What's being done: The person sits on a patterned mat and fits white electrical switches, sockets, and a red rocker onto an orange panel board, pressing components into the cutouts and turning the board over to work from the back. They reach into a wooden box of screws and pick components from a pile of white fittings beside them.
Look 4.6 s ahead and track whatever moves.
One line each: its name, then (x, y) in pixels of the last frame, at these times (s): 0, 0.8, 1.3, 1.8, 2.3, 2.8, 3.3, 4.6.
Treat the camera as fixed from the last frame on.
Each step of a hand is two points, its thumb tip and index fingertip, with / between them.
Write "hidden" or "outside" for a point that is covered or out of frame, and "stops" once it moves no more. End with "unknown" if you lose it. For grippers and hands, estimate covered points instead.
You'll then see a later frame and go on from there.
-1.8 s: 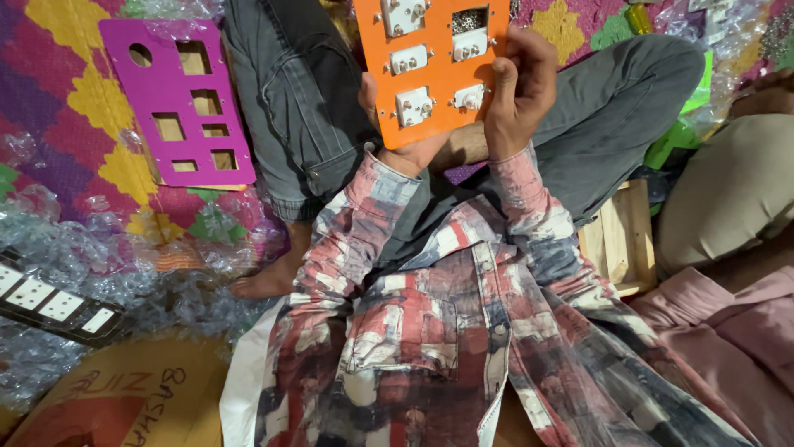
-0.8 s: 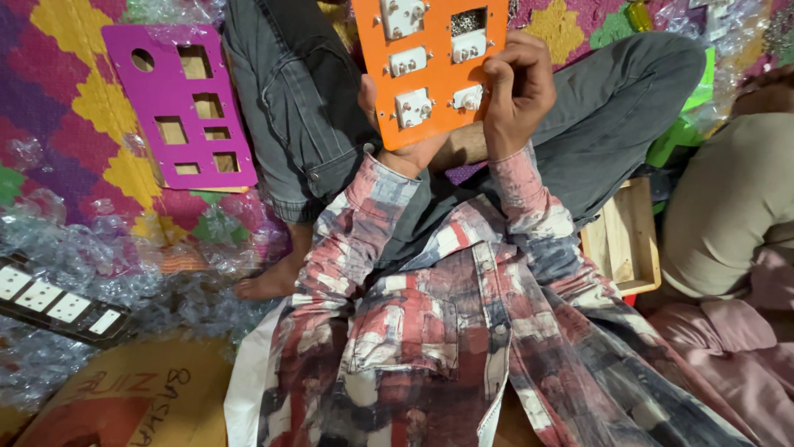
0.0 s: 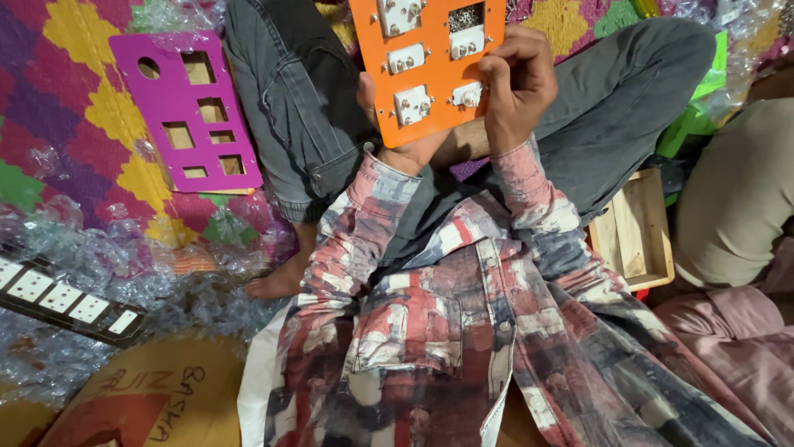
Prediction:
orange panel board: (433, 50) (431, 53) (461, 57) (517, 66) (418, 36) (351, 30) (370, 38) (448, 39)
left hand: (359, 79)/(417, 36) (357, 82)/(414, 33) (490, 122)/(445, 30) (485, 84)/(485, 54) (412, 46)/(404, 26) (351, 38)/(337, 19) (351, 38)/(340, 22) (435, 52)/(427, 31)
right hand: (490, 53)/(499, 52) (528, 67)/(502, 54) (573, 79)/(533, 42) (569, 70)/(555, 46) (539, 31)/(536, 30) (444, 101)/(441, 75) (421, 100)/(415, 75) (490, 73)/(486, 58)

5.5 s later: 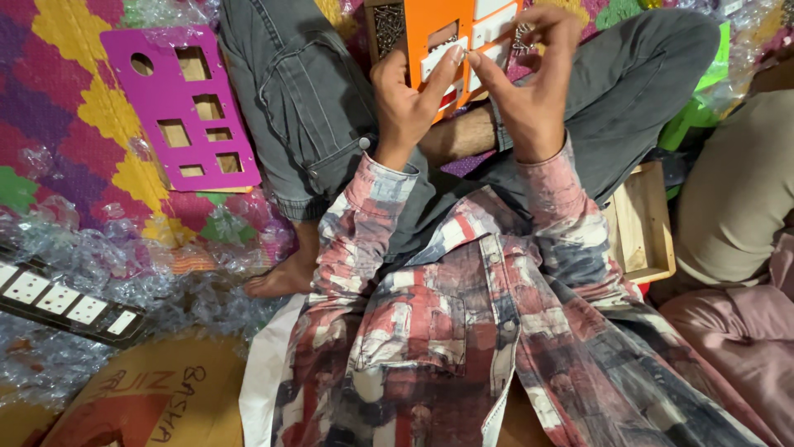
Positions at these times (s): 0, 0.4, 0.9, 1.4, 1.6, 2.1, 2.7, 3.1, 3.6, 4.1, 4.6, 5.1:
orange panel board: (462, 31) (469, 32) (468, 32) (470, 35) (470, 36) (470, 37) (461, 31) (463, 34) (478, 42) (545, 93) (535, 73) (511, 79)
left hand: (453, 53)/(447, 31) (456, 58)/(452, 34) (454, 56)/(450, 30) (457, 57)/(452, 33) (455, 58)/(450, 32) (456, 57)/(450, 33) (444, 45)/(437, 20) (441, 46)/(440, 21) (463, 111)/(470, 36) (517, 113)/(521, 49) (499, 83)/(512, 69) (489, 79)/(493, 99)
right hand: (472, 55)/(520, 19) (472, 65)/outside (466, 67)/(505, 1) (470, 65)/(506, 6) (469, 63)/(503, 8) (465, 62)/(504, 9) (452, 84)/(523, 17) (472, 88)/(467, 51) (488, 120)/(520, 88) (561, 117)/(553, 83) (573, 30)/(577, 17) (553, 25)/(557, 12)

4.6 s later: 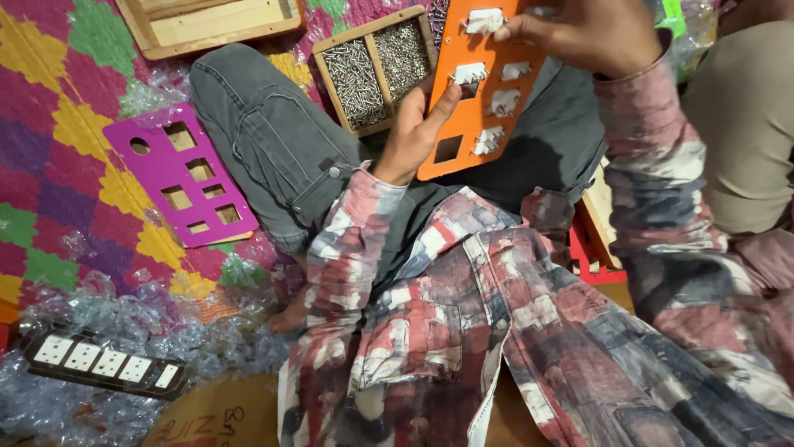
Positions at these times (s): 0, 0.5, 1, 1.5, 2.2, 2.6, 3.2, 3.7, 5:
orange panel board: (486, 72) (469, 82) (352, 66) (348, 73) (356, 73) (356, 74) (385, 78) (397, 79) (408, 78)
left hand: (453, 90)/(466, 73) (447, 88)/(458, 104) (333, 69)/(342, 65) (334, 72)/(333, 66) (338, 67)/(339, 66) (336, 67)/(339, 60) (363, 70)/(366, 64) (374, 72)/(377, 74) (384, 72)/(387, 76)
right hand: (510, 25)/(512, 12) (495, 24)/(495, 12) (497, 8)/(510, 15) (432, 75)/(430, 60) (424, 74)/(425, 68) (425, 64)/(433, 58) (406, 64)/(408, 50) (395, 63)/(399, 50) (413, 67)/(408, 55)

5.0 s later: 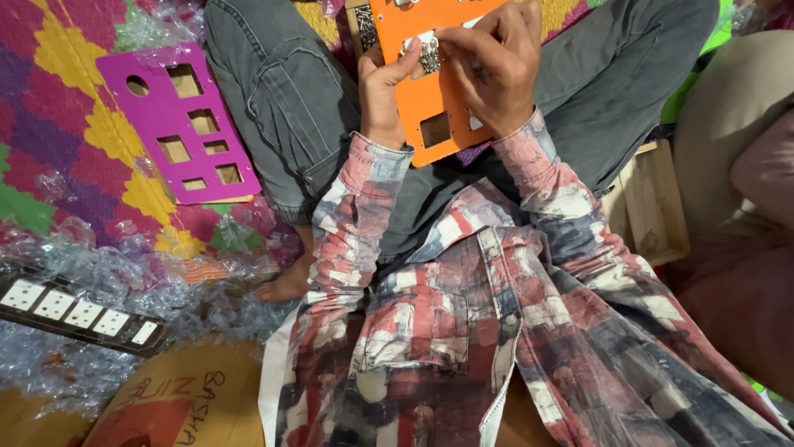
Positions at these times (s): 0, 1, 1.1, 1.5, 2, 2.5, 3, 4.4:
left hand: (414, 42)/(416, 47) (411, 46)/(410, 49) (411, 48)/(411, 49) (410, 48)/(409, 48) (411, 46)/(414, 52) (414, 47)/(414, 48) (408, 49)/(407, 51) (393, 35)/(400, 42)
right hand: (448, 41)/(447, 28) (442, 74)/(456, 52) (441, 75)/(467, 40) (443, 77)/(453, 41) (446, 73)/(460, 48) (448, 73)/(458, 38) (439, 69)/(458, 49) (448, 131)/(441, 105)

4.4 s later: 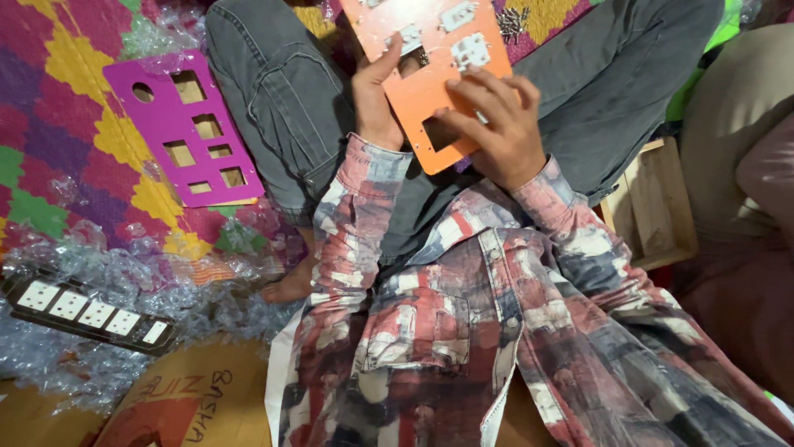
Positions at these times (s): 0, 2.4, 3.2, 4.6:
orange panel board: (428, 52) (516, 70) stops
white rectangular switch: hidden hidden (541, 47) (511, 46)
left hand: (394, 37)/(401, 43) (497, 64)/(451, 43) (489, 63)/(441, 37) (491, 65)/(443, 42)
right hand: (450, 132)/(442, 106) outside (556, 48)/(550, 52) (509, 66)/(528, 41)

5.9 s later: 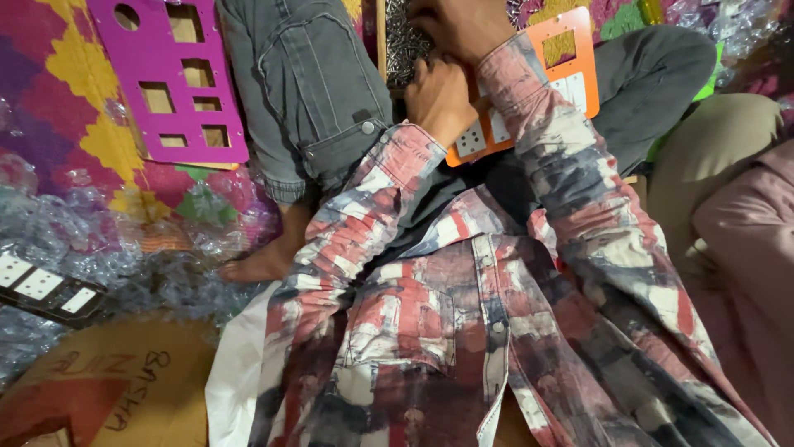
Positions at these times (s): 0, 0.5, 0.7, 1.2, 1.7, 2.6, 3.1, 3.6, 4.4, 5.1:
orange panel board: (521, 87) (524, 76) (530, 81) (528, 78) (526, 82) (532, 79) (534, 80) (518, 66) (510, 40) (423, 21)
white rectangular switch: hidden (514, 65) (516, 66) (512, 65) (516, 65) (519, 65) (514, 61) (507, 45) hidden hidden
small metal screw: hidden hidden (556, 42) (529, 64) hidden hidden hidden hidden hidden hidden
left hand: (490, 104)/(453, 78) (491, 91)/(466, 41) (500, 86)/(471, 44) (501, 84)/(467, 40) (496, 85)/(472, 40) (510, 88)/(482, 40) (500, 117)/(497, 18) (473, 101)/(508, 23) (501, 93)/outside (346, 38)/outside

